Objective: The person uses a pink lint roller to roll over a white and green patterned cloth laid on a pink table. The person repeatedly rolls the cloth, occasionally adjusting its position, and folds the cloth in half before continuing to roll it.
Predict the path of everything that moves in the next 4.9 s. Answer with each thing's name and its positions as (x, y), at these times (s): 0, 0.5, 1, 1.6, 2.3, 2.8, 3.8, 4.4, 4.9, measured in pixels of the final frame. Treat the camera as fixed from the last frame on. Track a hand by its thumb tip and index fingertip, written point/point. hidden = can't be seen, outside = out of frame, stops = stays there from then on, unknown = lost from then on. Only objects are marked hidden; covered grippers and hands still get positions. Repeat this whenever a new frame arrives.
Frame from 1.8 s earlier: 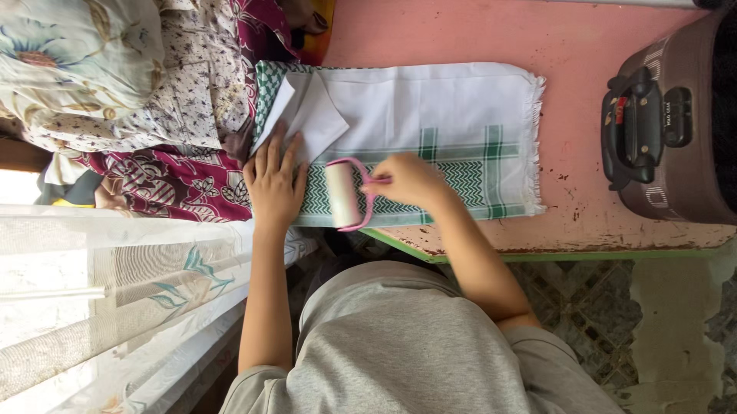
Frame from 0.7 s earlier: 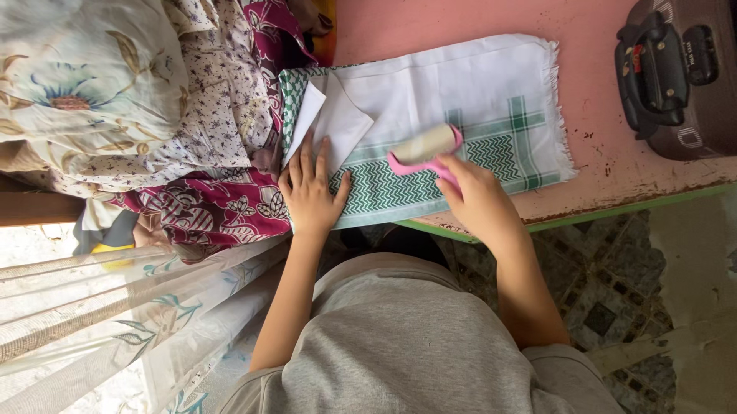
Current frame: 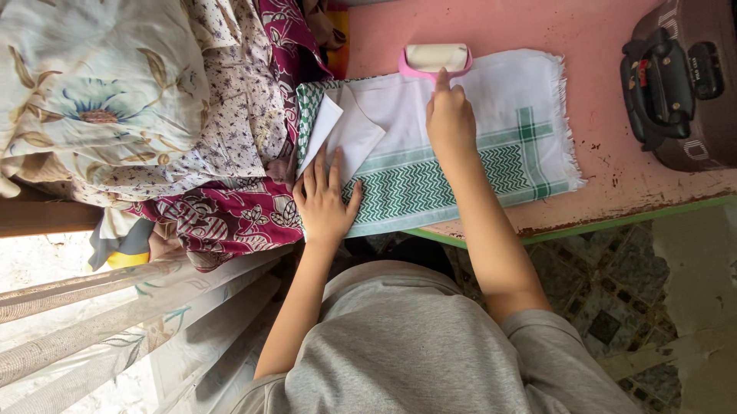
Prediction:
pink lint roller: (438, 64) (454, 197) (447, 96) (486, 94) (519, 158) (531, 128) (584, 176) (468, 180) (386, 206)
left hand: (359, 181)/(335, 148) (356, 179)/(333, 146) (351, 183)/(329, 149) (449, 164)/(438, 126) (451, 167)/(441, 129) (453, 165)/(443, 127) (453, 162)/(443, 125) (326, 197)/(317, 182) (332, 196)/(303, 185)
right hand: (432, 93)/(444, 66) (464, 208)/(465, 217) (445, 122)/(453, 105) (483, 109)/(486, 103) (525, 172)/(517, 167) (535, 150)/(538, 126) (612, 196)/(606, 169) (484, 184)/(486, 177) (402, 208)/(414, 203)

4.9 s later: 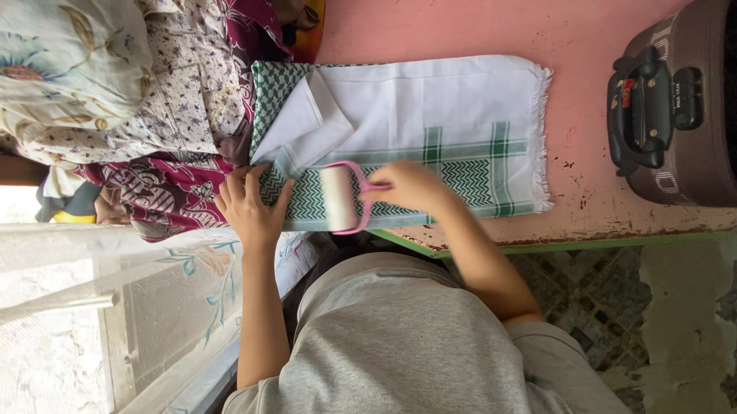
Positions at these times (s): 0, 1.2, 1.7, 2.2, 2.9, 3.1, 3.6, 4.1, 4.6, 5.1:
pink lint roller: (348, 197) (483, 143) (370, 168) (519, 150) (493, 148) (487, 146) (428, 131) (394, 120) (497, 109) (360, 97)
left hand: (293, 181)/(264, 166) (341, 156)/(339, 121) (336, 154)/(335, 122) (333, 153)/(331, 121) (330, 149)/(329, 119) (330, 149)/(329, 120) (329, 149)/(329, 121) stops
right hand: (364, 201)/(378, 198) (492, 140)/(507, 139) (386, 165)/(400, 158) (516, 152)/(537, 143) (497, 151)/(520, 151) (493, 149)/(513, 149) (439, 132)/(455, 133) (408, 121)/(422, 128) (504, 109)/(528, 103) (374, 95)/(389, 106)

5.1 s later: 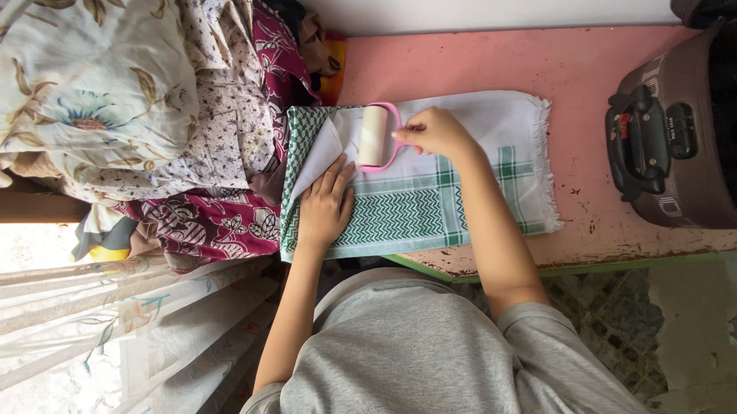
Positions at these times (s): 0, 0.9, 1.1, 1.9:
pink lint roller: (381, 137) (423, 200) (421, 203) (448, 241)
left hand: (350, 190)/(350, 165) (346, 190)/(345, 162) (346, 189)/(345, 161) (378, 192)/(379, 177)
right hand: (395, 136)/(408, 145) (427, 225)/(417, 203) (421, 221)/(422, 218) (449, 249)/(453, 261)

